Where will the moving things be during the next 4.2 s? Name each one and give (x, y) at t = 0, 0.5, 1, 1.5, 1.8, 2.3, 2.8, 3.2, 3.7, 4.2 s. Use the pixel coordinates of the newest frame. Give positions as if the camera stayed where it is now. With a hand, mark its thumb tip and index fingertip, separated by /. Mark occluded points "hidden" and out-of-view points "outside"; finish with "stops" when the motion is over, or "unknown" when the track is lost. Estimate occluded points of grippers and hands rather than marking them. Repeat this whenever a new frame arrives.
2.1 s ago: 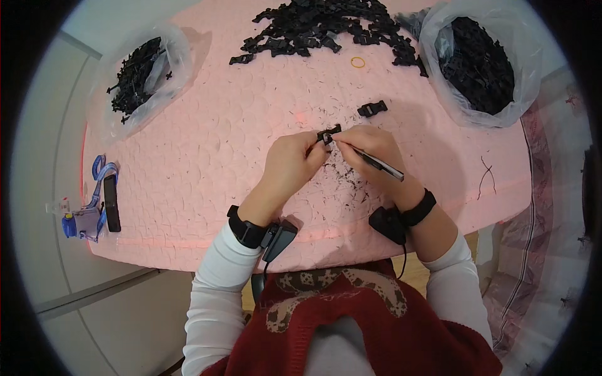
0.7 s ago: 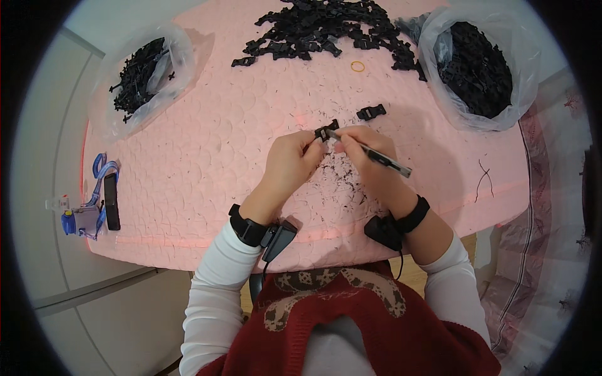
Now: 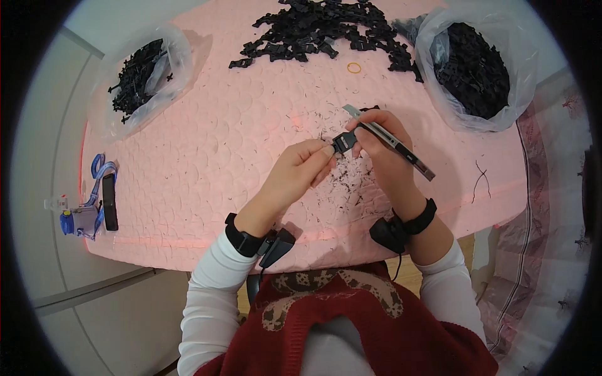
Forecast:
black plastic buckle: (345, 141) (334, 129) (351, 146) (333, 132) (314, 124) (322, 129) (332, 138) (332, 137) (327, 130) (355, 149)
silver and black utility knife: (390, 141) (405, 146) (394, 153) (392, 136) (375, 138) (338, 144) (344, 151) (345, 142) (347, 132) (392, 135)
left hand: (329, 149)/(334, 163) (324, 146)/(334, 156) (335, 156)/(335, 166) (321, 156)/(321, 149) (299, 139)/(319, 154) (313, 147)/(322, 157) (328, 161)/(318, 168) (331, 160)/(320, 170) (326, 156)/(314, 163) (344, 168)/(347, 157)
right hand: (362, 129)/(357, 117) (387, 125)/(372, 114) (365, 138)/(361, 124) (381, 122)/(382, 92) (375, 133)/(370, 105) (351, 151)/(341, 134) (347, 159)/(340, 139) (347, 153)/(344, 139) (355, 141)/(350, 126) (367, 142)/(355, 124)

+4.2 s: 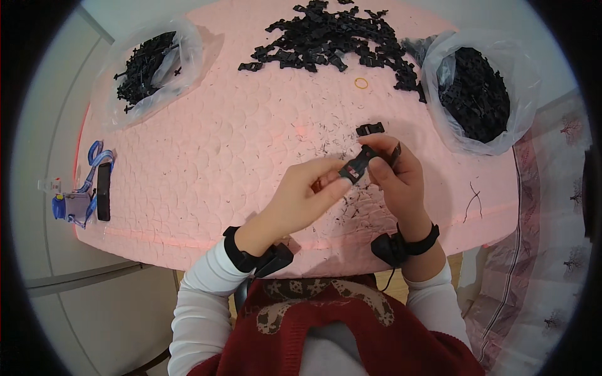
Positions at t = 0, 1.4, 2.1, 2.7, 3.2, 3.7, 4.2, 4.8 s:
left hand: (346, 182)/(349, 171) (340, 176)/(341, 162) (331, 185)/(328, 168) (333, 188)/(335, 168) unknown
right hand: (371, 159)/(361, 140) (363, 164)/(359, 144) (348, 174)/(351, 166) (348, 176)/(348, 173) (352, 173)/(341, 172) (353, 172)/(337, 172) (353, 171)/(341, 175) (351, 171)/(345, 173)

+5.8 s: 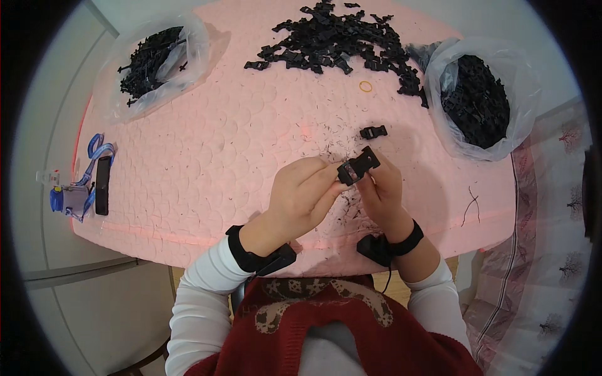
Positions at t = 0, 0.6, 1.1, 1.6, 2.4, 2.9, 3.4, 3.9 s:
black plastic buckle: (358, 166) (359, 168) (359, 165) (356, 164) (353, 158) (351, 166) (347, 163) (346, 163)
silver and black utility knife: hidden hidden hidden hidden (394, 154) (390, 156) (361, 172) (363, 170)
left hand: (340, 186)/(344, 168) (341, 187)/(344, 170) (343, 187)/(345, 171) (339, 180)/(341, 160) (343, 180)/(343, 176) (335, 163)/(339, 193) (340, 170)/(330, 187) (334, 162)/(329, 189)
right hand: (352, 171)/(355, 171) (352, 176)/(355, 177) (354, 169)/(357, 164) (365, 163)/(354, 159) (377, 154)/(366, 145) (369, 156)/(358, 138) (352, 170)/(348, 147) (355, 165)/(347, 148)

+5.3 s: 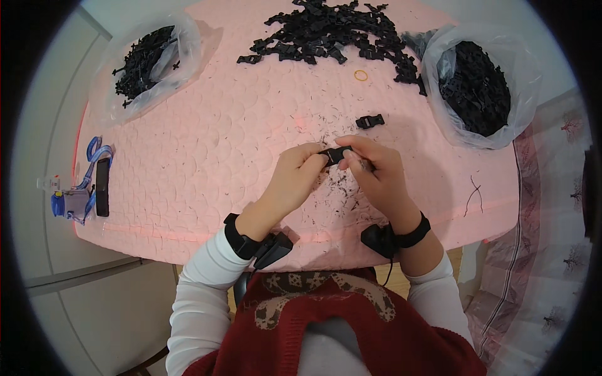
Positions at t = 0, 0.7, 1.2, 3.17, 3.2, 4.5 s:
black plastic buckle: (334, 155) (335, 134) (326, 131) (341, 142) stops
silver and black utility knife: (367, 165) (378, 146) (370, 138) (393, 182) (393, 180) (378, 203)
left hand: (323, 157)/(326, 169) (314, 141)/(325, 160) (299, 133)/(308, 161) (315, 149)/(330, 168) (315, 149)/(331, 168) (311, 147)/(330, 163)
right hand: (351, 156)/(339, 143) (373, 136)/(359, 122) (374, 150)/(368, 131) (364, 166)/(352, 163) (367, 166)/(353, 163) (351, 176)/(351, 163)

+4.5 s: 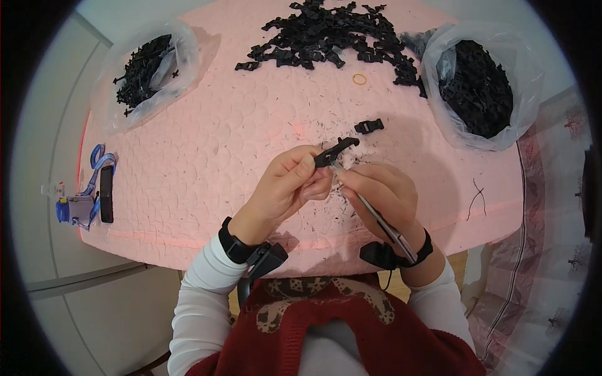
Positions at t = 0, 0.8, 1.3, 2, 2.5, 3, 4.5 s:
black plastic buckle: (334, 152) (335, 156) (337, 158) (343, 158) (338, 163) (327, 167) (339, 149)
silver and black utility knife: (374, 212) (382, 211) (380, 216) (401, 186) (383, 189) (369, 198) (392, 166)
left hand: (306, 156)/(326, 172) (308, 158)/(327, 170) (308, 161)/(326, 170) (313, 156)/(321, 186) (330, 159)/(347, 156) (327, 173)/(341, 159) (324, 160)/(335, 156)
right hand: (347, 185)/(346, 172) (351, 190)/(349, 176) (350, 193)/(347, 180) (375, 160)/(369, 140) (356, 168)/(350, 156) (339, 181)/(333, 170) (376, 140)/(369, 117)

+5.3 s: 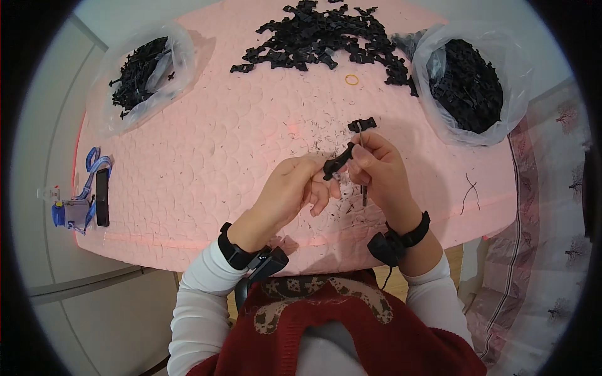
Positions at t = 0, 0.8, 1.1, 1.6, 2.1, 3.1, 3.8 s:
black plastic buckle: (340, 161) (344, 159) (342, 161) (328, 165) (338, 158) stops
silver and black utility knife: (363, 164) (368, 169) (365, 170) (352, 157) (360, 171) (359, 169) (357, 149)
left hand: (322, 157)/(338, 172) (322, 156)/(331, 169) (326, 162)/(335, 173) (320, 168)/(333, 168) (318, 154)/(331, 162) (324, 155)/(334, 167) (331, 169)/(344, 162)
right hand: (355, 146)/(346, 138) (361, 140)/(360, 148) (356, 143)/(357, 152) (340, 155)/(346, 165) (354, 139)/(356, 154) (349, 147)/(348, 155) (348, 154)/(339, 143)

